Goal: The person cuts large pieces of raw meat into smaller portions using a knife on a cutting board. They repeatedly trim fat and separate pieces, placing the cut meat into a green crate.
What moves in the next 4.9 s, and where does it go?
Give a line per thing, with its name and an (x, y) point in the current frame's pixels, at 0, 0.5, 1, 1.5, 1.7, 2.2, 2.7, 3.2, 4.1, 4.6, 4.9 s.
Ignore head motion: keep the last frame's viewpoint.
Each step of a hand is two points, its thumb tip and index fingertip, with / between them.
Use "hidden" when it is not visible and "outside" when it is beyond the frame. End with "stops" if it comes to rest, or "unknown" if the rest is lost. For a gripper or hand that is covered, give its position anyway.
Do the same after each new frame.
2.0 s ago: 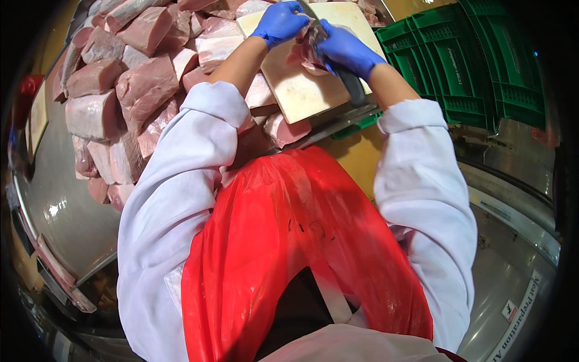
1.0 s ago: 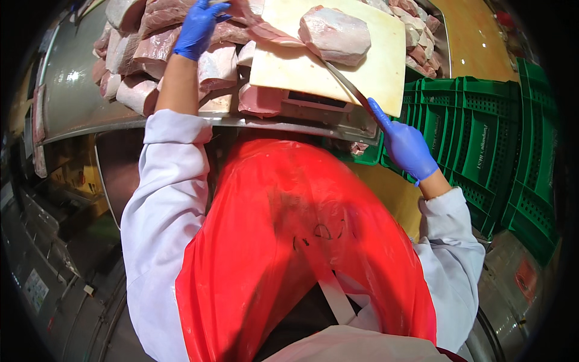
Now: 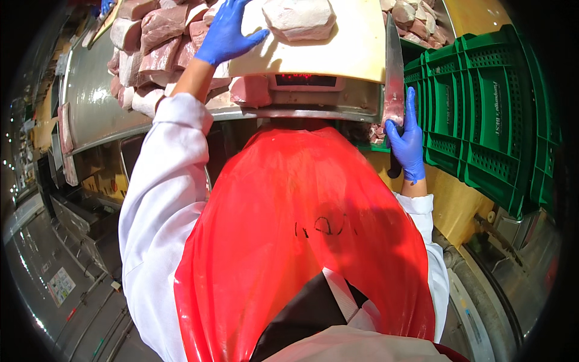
large black-handled knife: (394, 95) (398, 113) (325, 28) outside outside (372, 32) (401, 46) (440, 78) outside (267, 65) (309, 4)
small meat scrap: hidden hidden hidden (331, 40) (328, 41) (321, 42) (314, 44) hidden hidden hidden hidden
left hand: (265, 31)/outside (308, 8)/outside (289, 8)/(277, 1) (329, 57)/(328, 40) (332, 49)/(339, 37) (321, 54)/(325, 44) (313, 54)/(315, 48) (345, 41)/(341, 29) (220, 8)/(221, 0) outside (299, 7)/(298, 8)
right hand: (390, 120)/(411, 88) (389, 139)/(414, 112) (319, 29)/(328, 21) outside (377, 7)/outside (418, 37)/(384, 29) (445, 60)/(416, 42) (431, 99)/(450, 71) outside (256, 81)/(289, 40) (301, 15)/outside

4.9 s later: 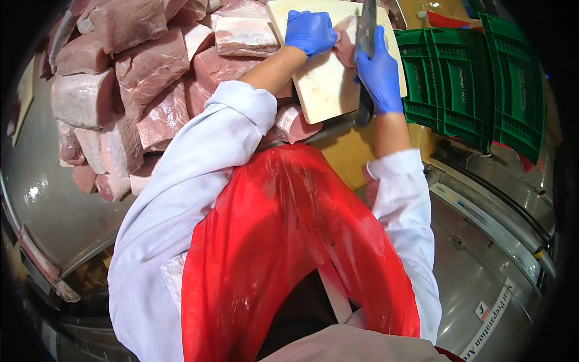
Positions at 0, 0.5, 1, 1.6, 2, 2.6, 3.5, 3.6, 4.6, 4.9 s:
large black-handled knife: (365, 41) (341, 27) (400, 132) (369, 63) (371, 62) (386, 78) (382, 92) (381, 86) (377, 59) (377, 48)
left hand: (335, 32)/(325, 29) (331, 32)/(324, 29) (288, 4)/(291, 7) (253, 20)/(265, 29) (263, 71)/(275, 65) (310, 58)/(307, 58) (316, 61)/(305, 64) (317, 61)/(305, 63) (334, 45)/(319, 42) (328, 46)/(315, 43)
right hand: (363, 54)/(382, 30) (338, 47)/(353, 24) (406, 155)/(411, 127) (376, 71)/(375, 53) (375, 66)/(371, 46) (408, 88)/(398, 78) (400, 113)/(393, 93) (395, 109)/(390, 87) (381, 80)/(388, 51) (373, 65)/(381, 35)

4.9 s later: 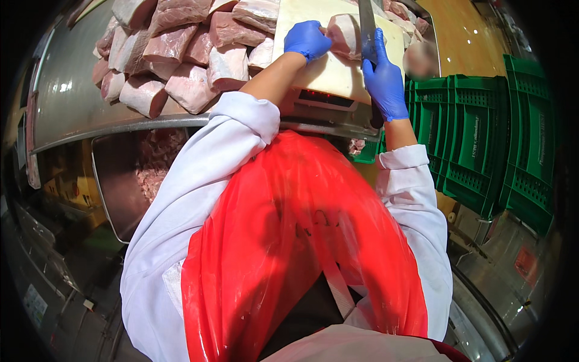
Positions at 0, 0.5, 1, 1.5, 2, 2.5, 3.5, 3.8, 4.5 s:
large black-handled knife: (368, 41) (373, 99) (433, 148) (423, 159) (402, 95) (384, 35) (368, 80) (315, 146) (341, 93)
rounded pork chunk with fat cap: (349, 36) (349, 36) (349, 36) (354, 38) (365, 58) stops
left hand: (328, 38)/(320, 36) (291, 26)/(285, 21) (422, 69)/(417, 59) (360, 27)/(355, 11) (321, 3)/outside (343, 59)/(334, 60) (303, 1)/outside (324, 14)/(327, 5) (328, 47)/(326, 47)
right hand: (362, 58)/(374, 28) (400, 136)/(387, 102) (424, 161)/(445, 145) (412, 171)/(433, 159) (390, 107)/(401, 95) (383, 36)/(385, 25) (365, 88)/(392, 66) (312, 168)/(333, 147) (332, 105)/(359, 89)

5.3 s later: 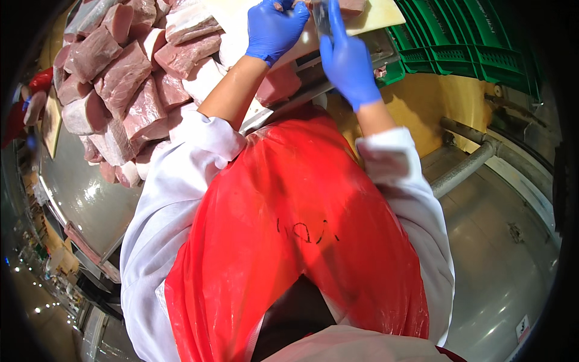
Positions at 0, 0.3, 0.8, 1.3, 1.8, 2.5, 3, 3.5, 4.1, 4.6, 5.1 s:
large black-handled knife: (322, 20) (361, 90) (450, 62) (452, 57) (449, 28) (443, 30) (445, 51) (441, 42) (428, 32) outside (323, 12)
rounded pork chunk with fat cap: (346, 5) (346, 5) outside outside outside outside hidden hidden hidden hidden hidden
blocky pork loin chunk: (279, 85) (279, 85) (279, 85) (279, 85) (279, 85) (277, 85) (213, 93) outside outside stops
left hand: (298, 2)/(296, 3) outside outside outside unknown
right hand: (327, 42)/(336, 7) (373, 122)/(380, 84) (440, 72)/(465, 55) (445, 68)/(460, 53) (447, 47)/(461, 28) (437, 47)/(450, 26) (440, 64)/(453, 43) (436, 63)/(451, 39) (420, 46)/(423, 27) outside (357, 44)/(335, 8)

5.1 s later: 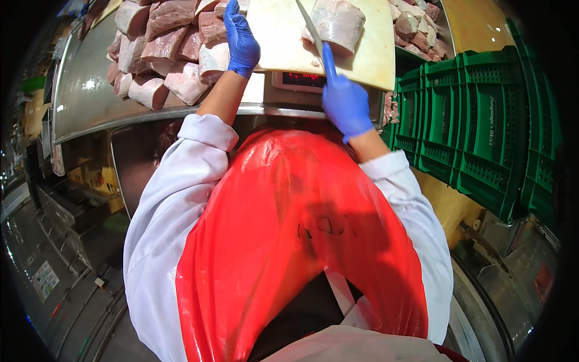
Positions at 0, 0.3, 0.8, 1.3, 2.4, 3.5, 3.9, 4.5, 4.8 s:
large black-handled knife: (319, 47) (347, 96) (343, 48) (328, 65) (348, 77) (416, 160) (415, 140) (379, 39) (342, 33)
blocky pork loin chunk: (335, 25) (335, 25) (335, 25) (335, 25) (335, 25) (338, 35) (347, 35) (343, 33) (343, 33)
left hand: (246, 18)/(242, 6) (292, 39)/(277, 25) (304, 42)/(304, 38) (303, 42)/(302, 40) (281, 29)/(279, 26) (362, 51)/(392, 37) (343, 17)/(318, 12) (301, 34)/(306, 26) (264, 12)/(274, 10)
right hand: (334, 87)/(330, 48) (365, 137)/(364, 102) (345, 84)/(357, 53) (341, 104)/(335, 67) (380, 123)/(358, 84) (403, 173)/(428, 158) (402, 156)/(425, 136) (371, 45)/(393, 25) (342, 49)/(357, 18)

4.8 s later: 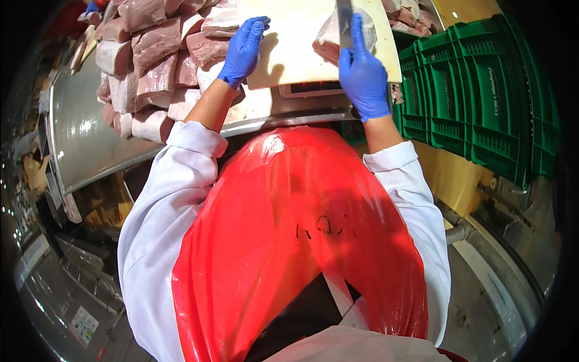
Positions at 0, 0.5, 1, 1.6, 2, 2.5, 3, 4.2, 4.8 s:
large black-handled knife: (346, 36) (365, 120) (325, 29) (324, 38) (360, 121) (414, 141) (423, 106) (366, 61) (404, 99)
blocky pork loin chunk: (342, 36) (342, 36) (342, 36) (342, 36) (342, 36) (342, 36) (364, 39) (358, 40) (358, 40)
thin fatty meat trimming: hidden hidden (319, 43) (312, 40) (255, 8) (415, 69) hidden hidden hidden
left hand: (260, 26)/(267, 21) (328, 45)/(319, 34) (317, 43)/(314, 42) (298, 31)/(293, 34) (260, 4)/(260, 7) (378, 32)/(402, 26) (355, 64)/(337, 17) (326, 58)/(323, 52) (274, 22)/(271, 15)
right hand: (348, 52)/(358, 19) (358, 148)/(375, 119) (331, 59)/(338, 22) (334, 72)/(334, 35) (376, 157)/(373, 120) (404, 159)/(427, 138) (415, 124)/(433, 103) (376, 91)/(376, 59) (405, 127)/(412, 94)

